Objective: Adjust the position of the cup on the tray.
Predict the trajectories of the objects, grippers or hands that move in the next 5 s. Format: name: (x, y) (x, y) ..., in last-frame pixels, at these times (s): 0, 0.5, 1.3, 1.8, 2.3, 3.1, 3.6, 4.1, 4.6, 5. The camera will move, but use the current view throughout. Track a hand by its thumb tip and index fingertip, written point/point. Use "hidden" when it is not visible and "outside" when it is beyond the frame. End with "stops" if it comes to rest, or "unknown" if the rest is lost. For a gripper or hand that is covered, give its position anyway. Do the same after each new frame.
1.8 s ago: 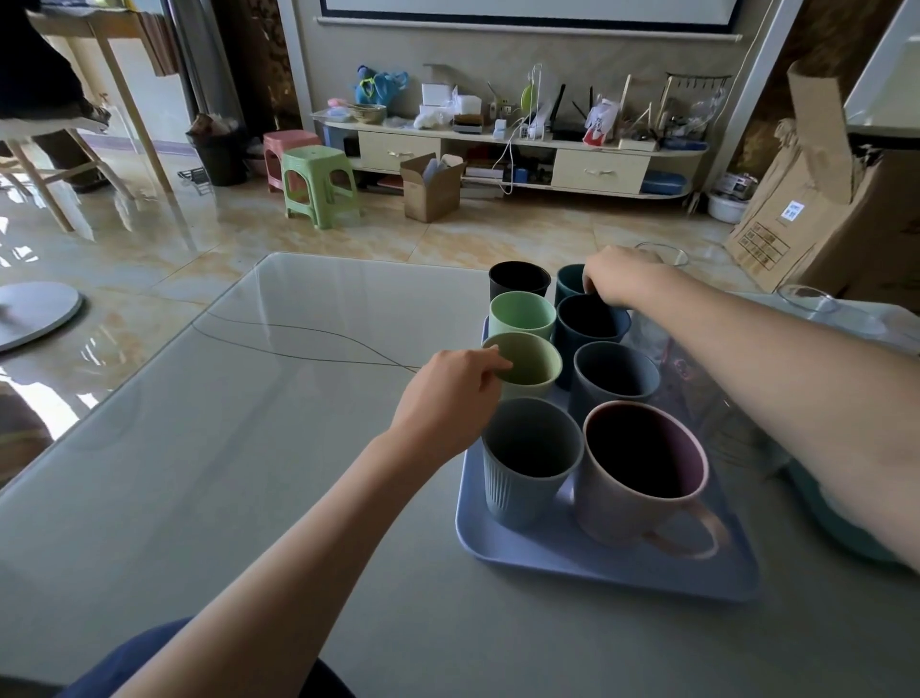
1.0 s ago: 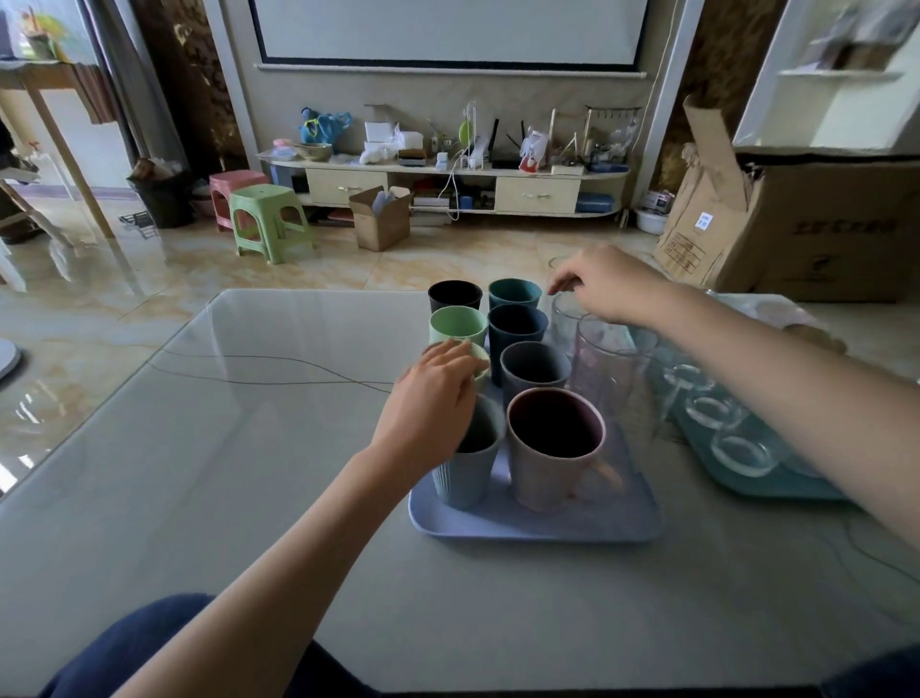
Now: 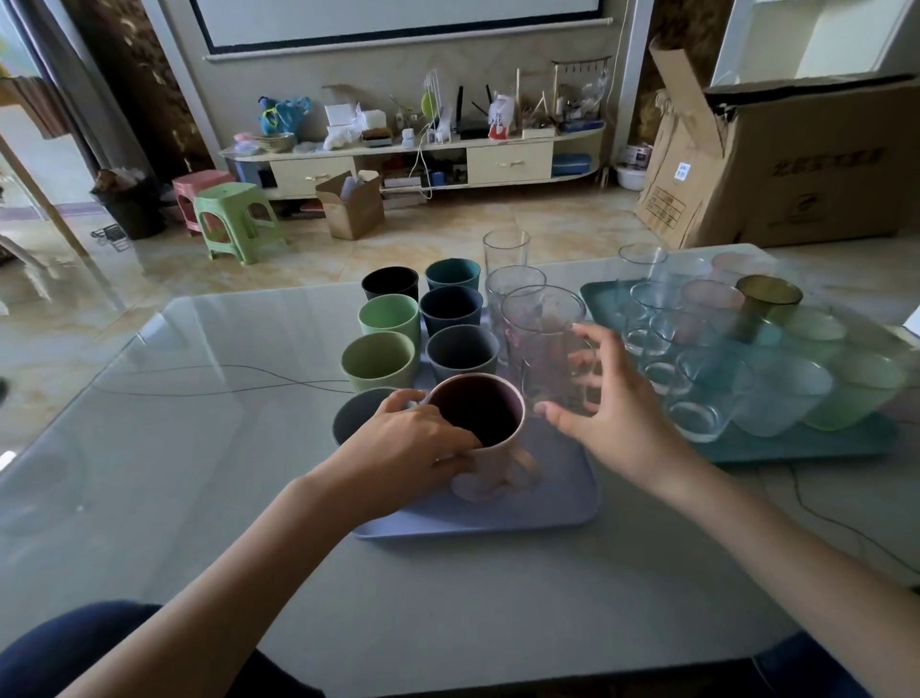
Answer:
left hand: (471, 456)/(469, 457) (469, 455)/(461, 462) (473, 460)/(462, 453) (451, 371)/(434, 391) (458, 377)/(464, 362) (453, 370)/(459, 352) (443, 372)/(454, 352) (442, 374)/(456, 349) (424, 354)/(435, 334) (378, 334)/(382, 317)
right hand: (534, 407)/(567, 327) (545, 430)/(569, 342) (579, 375)/(575, 332) (561, 345)/(570, 329) (563, 358)/(577, 340) (579, 301)/(543, 269) (546, 298)/(543, 297) (544, 303)/(543, 298) (561, 242)/(511, 223) (528, 248)/(521, 253)

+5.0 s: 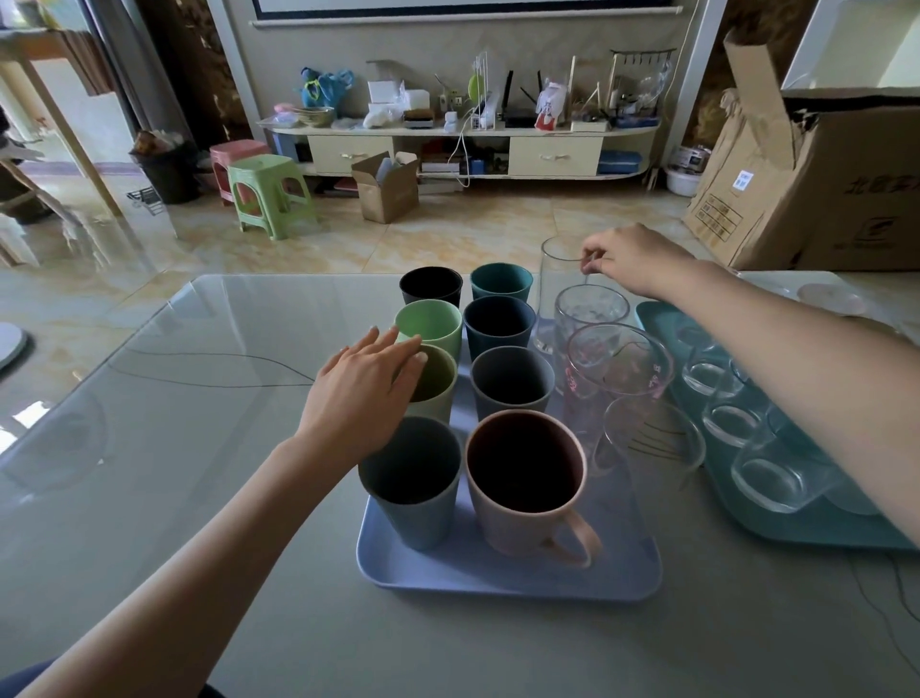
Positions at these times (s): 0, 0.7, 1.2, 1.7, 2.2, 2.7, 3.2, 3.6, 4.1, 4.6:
light green cup: (430, 324) (430, 324) (430, 324) (430, 324) (430, 324) (430, 324) (436, 326) (459, 335) stops
left hand: (420, 353)/(423, 330) (429, 361)/(429, 338) (432, 360)/(431, 338) (363, 371)/(373, 365) (367, 333)/(398, 342) (388, 315)/(401, 330) (408, 322)/(410, 325) (471, 328)/(497, 309) (489, 335)/(508, 328) (477, 278)/(500, 276)
right hand: (592, 262)/(583, 267) (609, 264)/(603, 272) (601, 267)/(595, 273) (705, 424)/(703, 418) (671, 516)/(686, 539) (656, 513)/(669, 533) (651, 508)/(664, 529) (656, 507)/(672, 532) (664, 517)/(679, 533) (660, 520)/(678, 534)

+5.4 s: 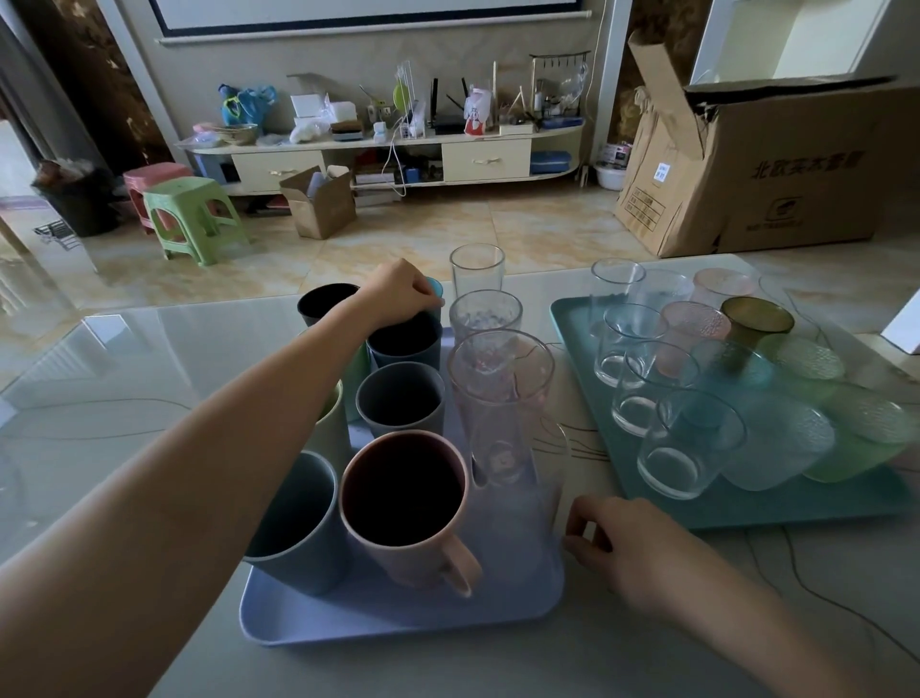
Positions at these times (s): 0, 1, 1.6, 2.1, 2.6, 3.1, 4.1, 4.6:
lavender plastic tray: (404, 504) (404, 504) (404, 504) (404, 504) (404, 504) (409, 506) (465, 460) (463, 463)
pink mug with handle: (407, 508) (407, 508) (407, 508) (407, 508) (407, 508) (413, 512) (476, 467) (474, 462)
olive green cup: (329, 425) (329, 425) (329, 425) (329, 425) (329, 425) (309, 411) (374, 378) (374, 378)
teal cup: (428, 295) (412, 296) (412, 296) (412, 296) (412, 296) (408, 298) (453, 282) (455, 284)
light green cup: (355, 374) (355, 374) (355, 374) (355, 374) (355, 374) (314, 355) (381, 327) (381, 326)
dark blue cup: (405, 343) (405, 343) (405, 343) (405, 343) (405, 343) (404, 339) (454, 318) (454, 320)
black cup: (326, 304) (337, 303) (333, 303) (333, 303) (333, 303) (328, 305) (381, 285) (379, 288)
tall clear glass: (477, 273) (477, 273) (477, 273) (477, 273) (477, 273) (474, 277) (518, 262) (520, 264)
clear textured glass: (486, 322) (486, 322) (486, 322) (486, 322) (486, 322) (484, 327) (530, 306) (532, 310)
large pink-tinted clear glass: (500, 397) (500, 397) (500, 397) (500, 397) (500, 397) (503, 401) (556, 372) (555, 375)
left hand: (442, 300)/(434, 304) (306, 307)/(308, 310) (293, 306)/(299, 319) (284, 445)/(285, 460) (281, 455)/(288, 462) (285, 460)/(298, 469) (349, 427)/(346, 431) (296, 438)/(295, 432)
right hand: (557, 534)/(570, 538) (550, 533)/(562, 537) (549, 522)/(565, 536) (545, 506)/(554, 528) (538, 509)/(558, 537) (541, 509)/(555, 540) (584, 470)/(588, 488) (661, 531)/(626, 524)

